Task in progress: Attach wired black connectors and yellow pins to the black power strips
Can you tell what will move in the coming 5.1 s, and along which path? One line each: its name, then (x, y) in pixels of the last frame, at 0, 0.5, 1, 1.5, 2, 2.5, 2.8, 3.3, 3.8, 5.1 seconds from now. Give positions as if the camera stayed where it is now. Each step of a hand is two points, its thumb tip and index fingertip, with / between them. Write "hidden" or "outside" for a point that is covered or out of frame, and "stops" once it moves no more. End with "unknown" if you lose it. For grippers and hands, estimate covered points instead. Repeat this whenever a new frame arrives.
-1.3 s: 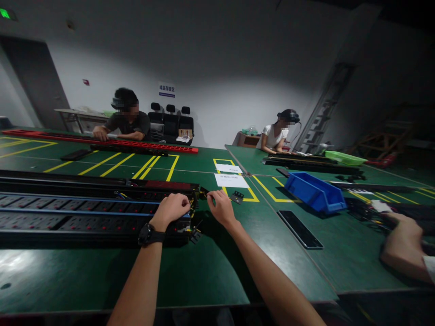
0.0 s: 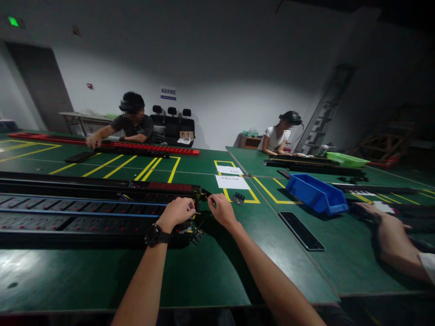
black terminal block connector: (239, 197) (237, 198) (235, 199) (241, 199) (203, 207) (199, 214) (196, 218) stops
left hand: (193, 211)/(194, 212) (196, 209)/(195, 211) (197, 212)/(194, 213) (196, 212)/(194, 213) (196, 211)/(192, 215) (195, 211)/(192, 215) (196, 202)/(192, 215) stops
right hand: (210, 199)/(208, 202) (245, 193)/(243, 188) (237, 197)/(237, 192) (241, 197)/(242, 197) (207, 211)/(206, 211) (204, 201)/(200, 210) (206, 200)/(198, 209) (206, 201)/(199, 211) (218, 199)/(217, 198) (218, 199)/(219, 198)

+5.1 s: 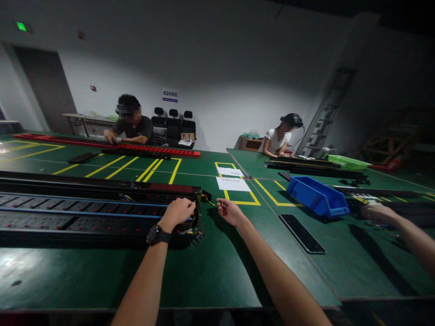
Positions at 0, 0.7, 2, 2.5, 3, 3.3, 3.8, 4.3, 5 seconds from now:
black terminal block connector: (196, 218) (196, 219) (196, 218) (198, 212) (198, 212) (198, 212) (198, 212) (198, 212) (199, 209)
black connector with yellow wire: (206, 197) (206, 197) (206, 197) (207, 196) (212, 194) (220, 193) stops
left hand: (194, 204)/(192, 215) (195, 203)/(192, 216) (195, 202)/(191, 214) (196, 234)/(189, 256) (185, 257)/(178, 277) stops
right hand: (218, 200)/(219, 199) (218, 200)/(218, 200) (218, 201)/(217, 200) (216, 198)/(217, 198) (216, 194)/(217, 197) (222, 198)/(222, 199) (206, 201)/(206, 205) (229, 195)/(228, 198) (200, 202)/(197, 199)

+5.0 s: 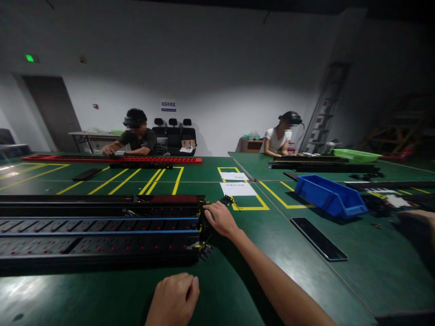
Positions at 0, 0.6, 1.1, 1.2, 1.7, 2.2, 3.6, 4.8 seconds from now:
black terminal block connector: (205, 219) (235, 217) (240, 217) (242, 217) (242, 217) (242, 217) (242, 217) (244, 211)
black terminal block connector: (205, 252) (205, 252) (205, 252) (209, 237) (234, 235) hidden hidden (240, 228)
right hand: (206, 212)/(202, 209) (241, 215)/(241, 216) (224, 219)/(221, 218) (213, 233)/(210, 229) (234, 228)/(234, 230) (224, 226)/(221, 224) (218, 223)/(212, 223) (252, 200)/(248, 204)

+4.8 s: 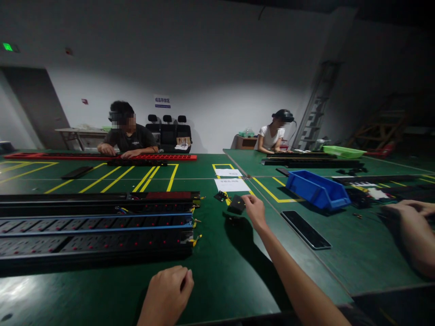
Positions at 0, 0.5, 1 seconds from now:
right hand: (244, 195)/(241, 199) (250, 204)/(252, 202) (252, 209)/(251, 206)

